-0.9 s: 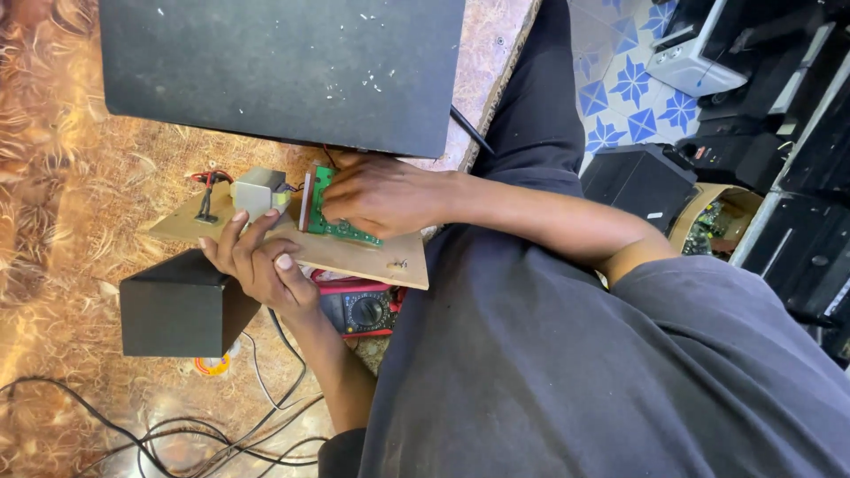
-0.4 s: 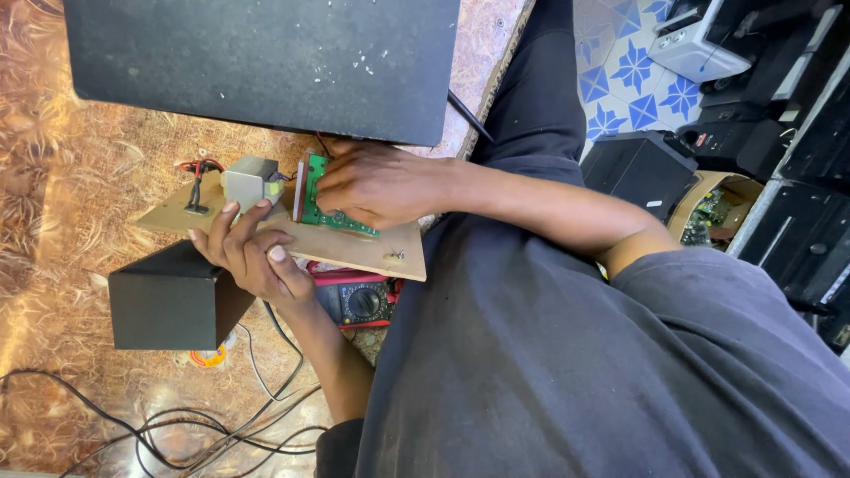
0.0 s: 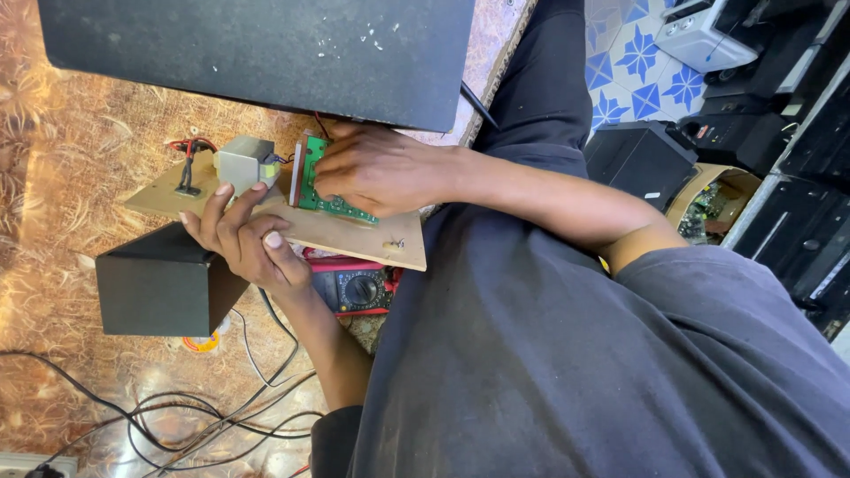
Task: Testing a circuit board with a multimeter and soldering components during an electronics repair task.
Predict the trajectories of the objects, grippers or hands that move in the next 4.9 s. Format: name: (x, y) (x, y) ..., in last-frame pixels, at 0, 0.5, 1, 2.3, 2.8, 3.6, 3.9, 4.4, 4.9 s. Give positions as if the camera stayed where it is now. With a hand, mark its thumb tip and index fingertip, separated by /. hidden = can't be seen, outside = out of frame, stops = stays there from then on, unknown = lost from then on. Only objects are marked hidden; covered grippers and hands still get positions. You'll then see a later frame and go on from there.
wooden panel with green circuit board and transformer: (299, 202) (297, 201) (298, 203) (286, 219) (282, 224) stops
left hand: (273, 236)/(289, 232) (272, 238)/(287, 232) (271, 238)/(286, 232) (244, 251)/(272, 229) stops
right hand: (344, 184)/(336, 204) (346, 180)/(334, 203) (342, 179)/(336, 201) (321, 186)/(324, 200) (322, 189)/(319, 203) (316, 193)/(316, 204) stops

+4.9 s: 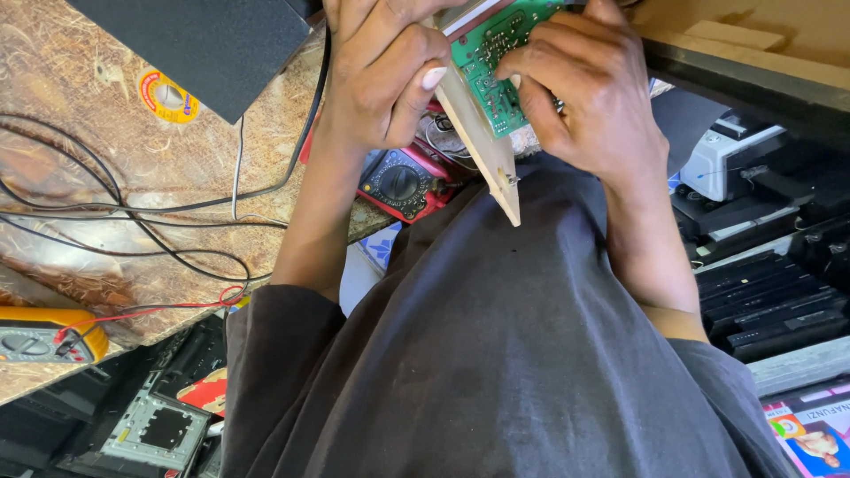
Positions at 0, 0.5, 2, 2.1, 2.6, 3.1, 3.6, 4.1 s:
wooden panel with green circuit board and transformer: (462, 68) (461, 69) (458, 68) (459, 68) (459, 69) (458, 68) (460, 66) (470, 51)
left hand: (424, 65)/(437, 60) (424, 68)/(436, 64) (419, 64)/(434, 61) (420, 64)/(434, 62) (422, 65)/(435, 64) (420, 62)/(434, 61) (421, 62)/(439, 54) (439, 26)/(455, 25)
right hand: (520, 62)/(505, 74) (521, 61)/(506, 75) (520, 58)/(503, 74) (523, 60)/(504, 75) (521, 64)/(504, 78) (521, 63)/(504, 76) (565, 76)/(550, 69) (590, 110)/(576, 101)

